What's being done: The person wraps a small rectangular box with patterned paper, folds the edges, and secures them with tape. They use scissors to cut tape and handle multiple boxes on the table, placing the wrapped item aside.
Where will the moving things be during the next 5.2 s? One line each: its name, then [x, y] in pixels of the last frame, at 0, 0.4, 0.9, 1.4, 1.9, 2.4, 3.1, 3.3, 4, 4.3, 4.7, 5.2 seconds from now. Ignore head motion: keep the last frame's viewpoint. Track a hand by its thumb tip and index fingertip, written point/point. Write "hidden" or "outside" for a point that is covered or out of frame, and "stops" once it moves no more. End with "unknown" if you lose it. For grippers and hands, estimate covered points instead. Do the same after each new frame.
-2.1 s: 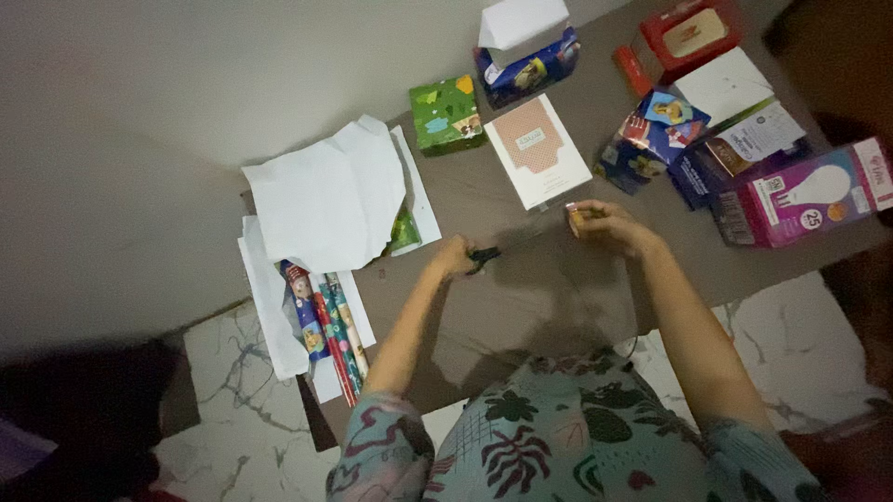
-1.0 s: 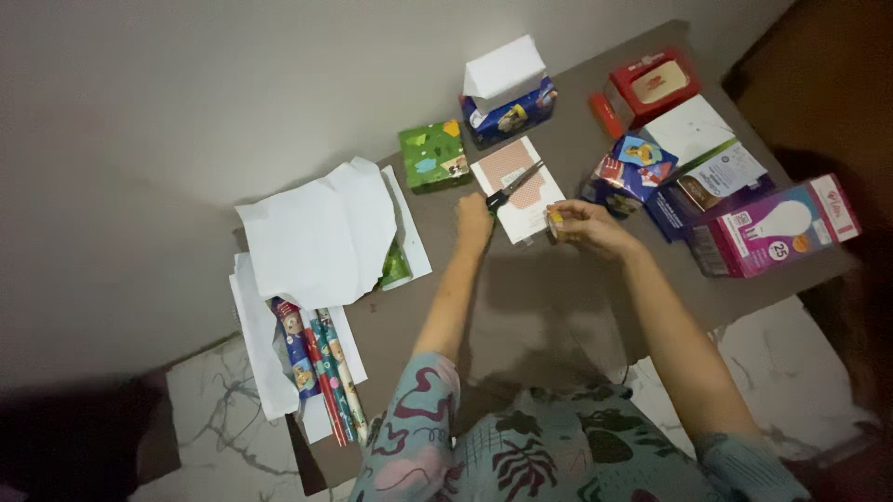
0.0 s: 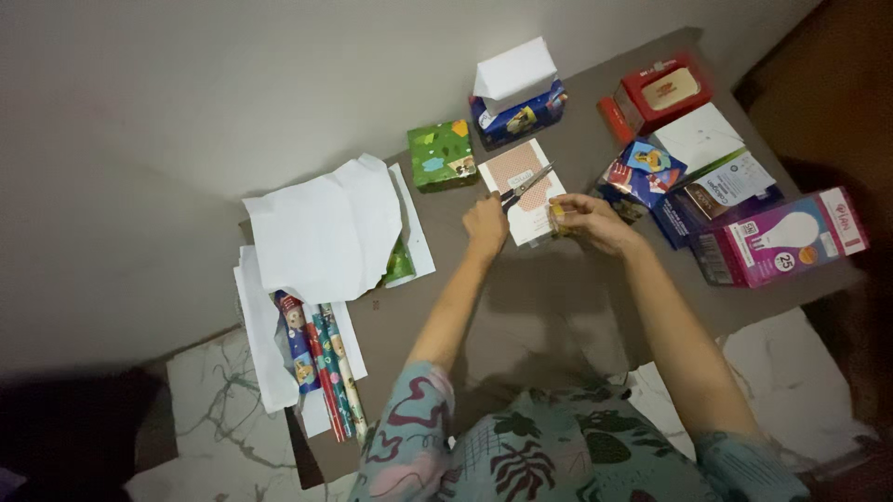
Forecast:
scissors with dark green handles: [518, 192] [517, 188] [517, 188] [517, 188] [517, 188] [517, 188] [517, 189] [515, 190] [478, 271] [481, 279] [478, 274] [470, 277]
small yellow tape roll: [557, 216] [555, 219] [554, 222] [555, 242] [549, 252] [549, 253] [548, 252] [549, 253] [551, 245] [550, 250] stops
left hand: [496, 211]/[496, 201] [542, 202]/[539, 196] [543, 208]/[542, 208] [533, 216]/[532, 215] [530, 215]/[519, 210] [531, 225]/[517, 201] [494, 212]/[488, 194] [496, 220]/[486, 211] [482, 288]/[472, 289] [485, 299]/[475, 305] [490, 288]/[480, 296] [485, 289]/[463, 294]
right hand: [559, 218]/[551, 204] [556, 222]/[546, 206] [555, 227]/[547, 213] [551, 237]/[555, 234] [546, 246]/[547, 240] [545, 245]/[542, 244] [556, 254]/[553, 241] [549, 250]/[544, 238] [539, 255]/[548, 245] [540, 259]/[547, 246] stops

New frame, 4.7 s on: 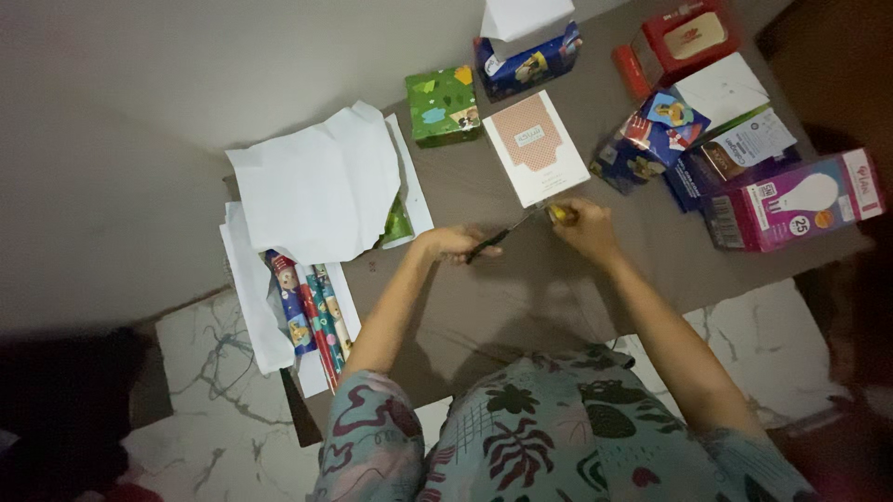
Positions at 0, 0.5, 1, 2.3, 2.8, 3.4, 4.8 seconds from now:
scissors with dark green handles: [500, 237] [497, 237] [483, 220] [543, 158] [543, 159] [494, 244] [511, 235]
left hand: [500, 252]/[488, 259] [495, 253]/[471, 257] [475, 243]/[471, 240] [541, 190]/[514, 170] [543, 190]/[515, 172] [486, 271]/[465, 265] [510, 257]/[507, 245]

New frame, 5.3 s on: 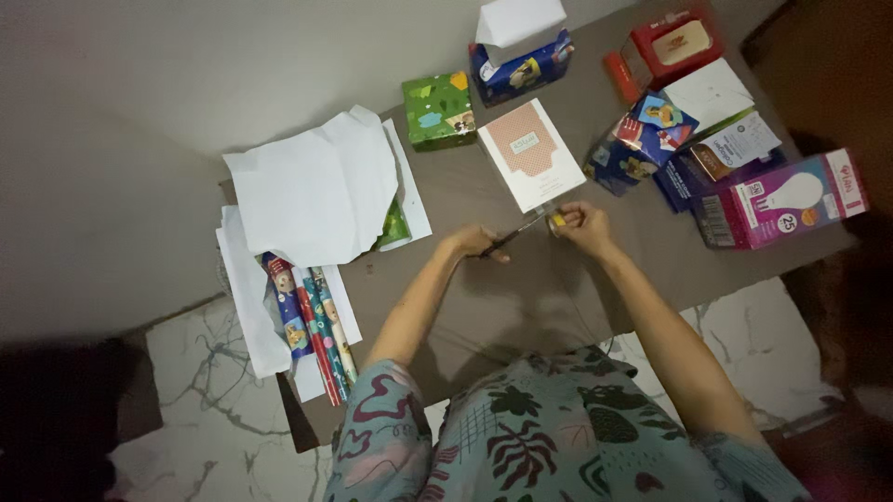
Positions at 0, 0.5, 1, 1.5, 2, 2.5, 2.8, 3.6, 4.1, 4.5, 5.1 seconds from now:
scissors with dark green handles: [507, 238] [507, 239] [514, 209] [509, 154] [512, 153] [516, 152] [507, 160] stops
small yellow tape roll: [557, 222] [558, 221] [562, 211] [568, 197] [568, 193] [562, 190] [559, 191] [564, 200] [559, 212] stops
left hand: [508, 263]/[498, 246] [507, 262]/[501, 251] [507, 240]/[501, 229] [490, 182]/[487, 174] [491, 177]/[487, 173] [508, 175]/[510, 161] [543, 179]/[548, 177] [554, 186]/[554, 187] [539, 181]/[527, 176] [536, 183]/[528, 183] [543, 192]/[522, 167]
right hand: [556, 225]/[562, 208] [558, 229]/[559, 211] [565, 220]/[570, 199] [571, 209]/[580, 183] [572, 204]/[581, 175] [564, 202]/[575, 172] [560, 203]/[570, 172] [564, 209]/[574, 182] [555, 214]/[557, 204] [553, 216]/[557, 206] [552, 224]/[558, 210]

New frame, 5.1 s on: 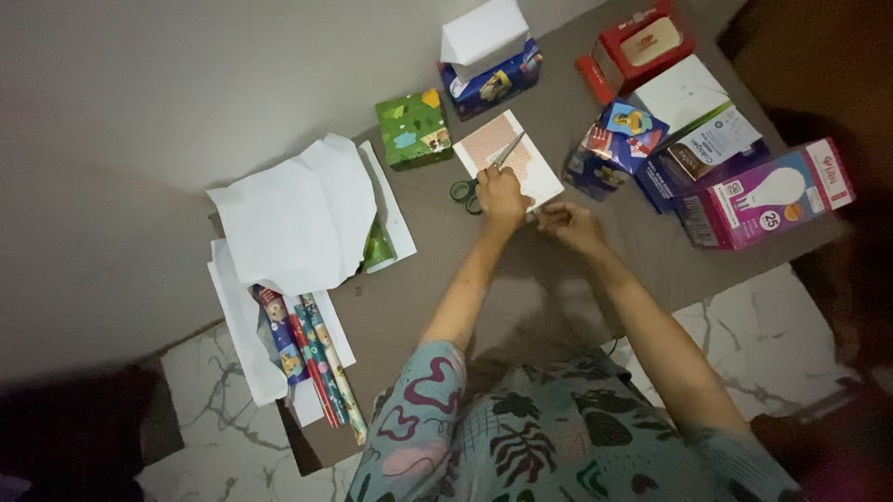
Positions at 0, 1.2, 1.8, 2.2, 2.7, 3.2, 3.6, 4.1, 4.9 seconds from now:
scissors with dark green handles: [486, 174] [486, 174] [487, 173] [482, 229] [496, 261] [503, 256] [506, 251] [508, 250] [512, 257]
small yellow tape roll: [544, 220] [552, 232] [553, 235] [559, 236] [556, 234] [555, 235] [557, 236] [558, 236] [578, 234]
left hand: [531, 199]/[508, 175] [475, 200]/[461, 188] [482, 202]/[469, 197] [470, 256]/[471, 243] [490, 281]/[491, 268] [496, 278]/[498, 265] [500, 273]/[498, 261] [501, 274]/[503, 259] [494, 279]/[501, 263]
right hand: [544, 230]/[550, 215] [553, 225]/[551, 226] [547, 223]/[544, 224] [549, 219]/[551, 226] [555, 222]/[552, 223] [550, 221]/[548, 225] [552, 222]/[551, 226] [550, 221]/[548, 224] [567, 216]/[562, 218]

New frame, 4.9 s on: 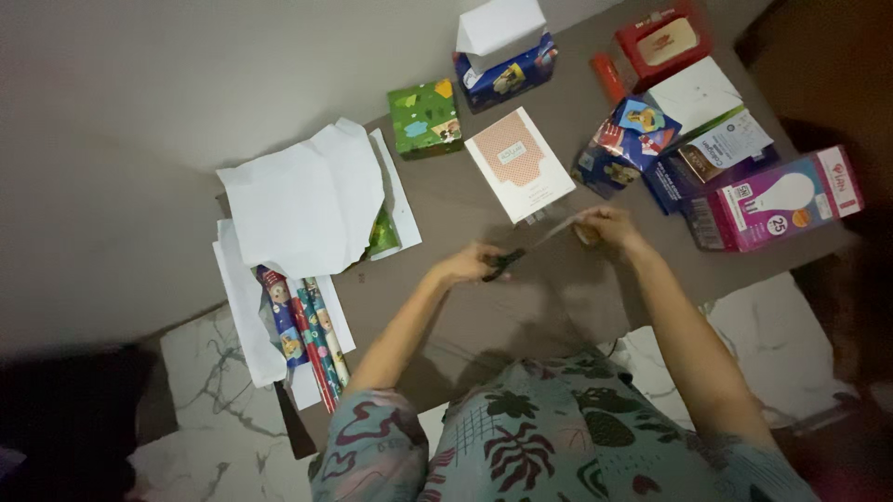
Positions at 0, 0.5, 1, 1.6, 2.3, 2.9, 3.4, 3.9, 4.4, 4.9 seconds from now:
scissors with dark green handles: [520, 252] [509, 167] [513, 162] [502, 168] [502, 168] [502, 168] [502, 168] [505, 169] [504, 168] [494, 254]
small yellow tape roll: [586, 233] [572, 217] stops
left hand: [501, 274]/[509, 258] [487, 193]/[488, 183] [493, 186]/[492, 177] [560, 198]/[559, 195] [549, 185]/[544, 185] [547, 194]/[542, 185] [545, 182]/[532, 165] [480, 194]/[476, 175] [493, 200]/[483, 191] [481, 275]/[483, 273]
right hand: [576, 214]/[571, 216] [565, 201]/[565, 199] [568, 201]/[566, 202] [568, 198]/[566, 198] [561, 211]/[566, 204] stops

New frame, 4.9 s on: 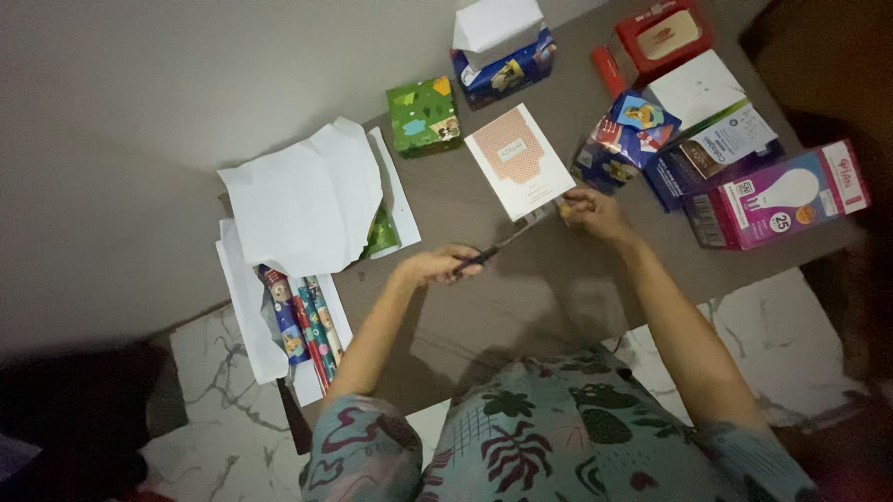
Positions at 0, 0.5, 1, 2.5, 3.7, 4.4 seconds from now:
scissors with dark green handles: [494, 250] [514, 254] [518, 248] [530, 243] stops
left hand: [480, 271]/[482, 269] [507, 280]/[507, 266] [510, 272]/[509, 261] [522, 269]/[524, 255] [527, 272]/[523, 264] [532, 267]/[528, 253]

